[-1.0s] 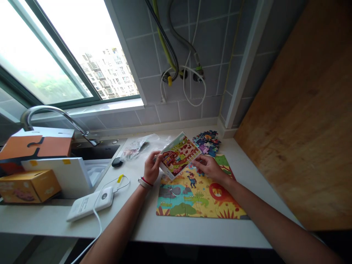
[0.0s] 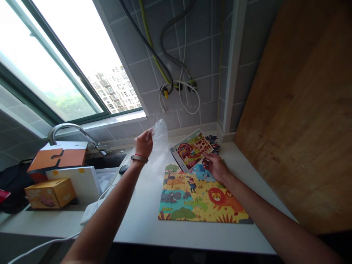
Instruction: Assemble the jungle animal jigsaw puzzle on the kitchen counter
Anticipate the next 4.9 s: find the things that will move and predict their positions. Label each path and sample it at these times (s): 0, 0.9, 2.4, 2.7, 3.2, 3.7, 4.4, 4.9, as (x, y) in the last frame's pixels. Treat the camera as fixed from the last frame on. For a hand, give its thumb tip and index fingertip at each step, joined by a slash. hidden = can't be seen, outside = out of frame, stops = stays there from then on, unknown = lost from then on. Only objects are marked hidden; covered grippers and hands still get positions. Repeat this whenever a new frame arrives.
folded puzzle picture leaflet: (192, 150) (193, 147) (186, 152) (187, 156) (193, 144) (189, 144) (183, 132) (186, 132)
empty clear plastic bag: (158, 143) (146, 150) stops
left hand: (150, 133)/(152, 131) (166, 159)/(162, 140) (169, 139)/(168, 142) (172, 142)/(169, 145) (171, 144)/(167, 146) (174, 148)/(168, 137) (172, 135)/(171, 136) (175, 138)/(172, 136)
right hand: (202, 154)/(207, 157) (198, 155)/(202, 158) (201, 153)/(201, 157) (199, 156)/(204, 163) (200, 155)/(199, 163) (200, 157)/(203, 156) (194, 161)/(195, 159) (195, 159)/(195, 159)

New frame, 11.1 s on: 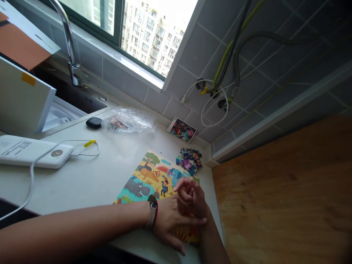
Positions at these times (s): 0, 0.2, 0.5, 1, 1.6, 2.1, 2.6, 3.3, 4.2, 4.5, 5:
dark purple puzzle piece: hidden hidden hidden hidden hidden hidden (177, 163) (173, 156) (173, 168) (172, 171) (171, 176)
pink and purple puzzle piece: (186, 164) (186, 164) (186, 164) (186, 164) (185, 165) (185, 166) (184, 170) (183, 168) (182, 170) (182, 168) (182, 166)
left hand: (185, 259)/(204, 218) outside/(204, 223) (184, 215)/(195, 204) (177, 170)/(176, 172) (175, 170)/(174, 173) (176, 172)/(174, 174) (178, 169)/(174, 173) (175, 159)/(166, 162) (177, 157)/(178, 162) (178, 162)/(180, 164) (174, 175)/(180, 173)
right hand: (190, 176)/(176, 188) (179, 180)/(170, 198) (195, 167)/(186, 171) (189, 172)/(198, 166) (186, 168)/(189, 161) (184, 168)/(187, 161) (183, 170)/(186, 163) (184, 169)/(182, 165) (184, 169)/(181, 166) (185, 168)/(182, 165) (183, 170)/(186, 161)

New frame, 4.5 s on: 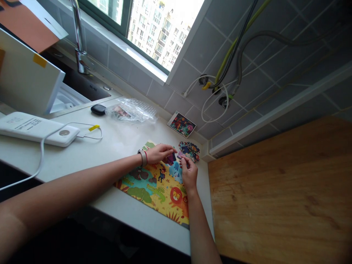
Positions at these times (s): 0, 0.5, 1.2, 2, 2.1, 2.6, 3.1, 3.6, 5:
dark purple puzzle piece: (170, 158) (169, 162) (168, 168) (168, 168) (168, 168) (168, 168) (168, 168) (168, 168) (169, 171)
pink and purple puzzle piece: (180, 155) (180, 155) (180, 155) (178, 158) (178, 158) (176, 156) (171, 160) (174, 164) (178, 168)
left hand: (177, 152)/(178, 155) (172, 164)/(177, 163) (165, 155)/(173, 155) (177, 152)/(178, 157) (179, 154)/(179, 157) (175, 159)/(177, 151) (164, 158)/(172, 155) (166, 161)/(173, 161) (174, 169)/(179, 156)
right hand: (183, 159)/(180, 156) (181, 161)/(184, 153) (182, 159)/(179, 155) (183, 157)/(180, 158) (183, 157)/(180, 158) (177, 159)/(178, 153) (166, 172)/(168, 165) (171, 173)/(174, 166) (179, 162)/(178, 161)

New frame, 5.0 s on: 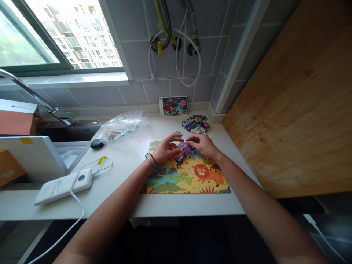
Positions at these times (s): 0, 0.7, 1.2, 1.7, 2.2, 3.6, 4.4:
left hand: (183, 151)/(183, 136) (184, 155)/(186, 137) (184, 155)/(186, 136) (185, 154)/(187, 137) (185, 153)/(186, 138) (176, 146)/(178, 139) (178, 146)/(181, 145)
right hand: (185, 142)/(185, 142) (185, 140)/(183, 141) (183, 141)/(181, 142) (184, 140)/(182, 141) (185, 141)/(182, 141) (184, 147)/(184, 146) (197, 137)/(201, 129)

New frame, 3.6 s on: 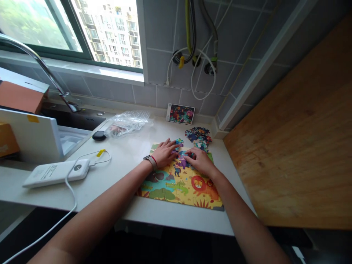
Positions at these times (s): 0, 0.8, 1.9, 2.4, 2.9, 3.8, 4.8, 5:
dark multicolored puzzle piece: (202, 145) (201, 145) (200, 147) (198, 145) (188, 145) (184, 147) (181, 154) (181, 154)
left hand: (177, 153)/(180, 146) (179, 154)/(181, 153) (179, 154)/(181, 153) (179, 154)/(181, 153) (184, 152)/(185, 147) (181, 147)/(182, 146) stops
right hand: (184, 156)/(184, 155) (198, 148)/(203, 142) (196, 146)/(197, 141) (197, 145)/(197, 138) (189, 146)/(193, 147) (184, 150)/(185, 146) (184, 151)/(184, 149) (183, 152)/(184, 149)

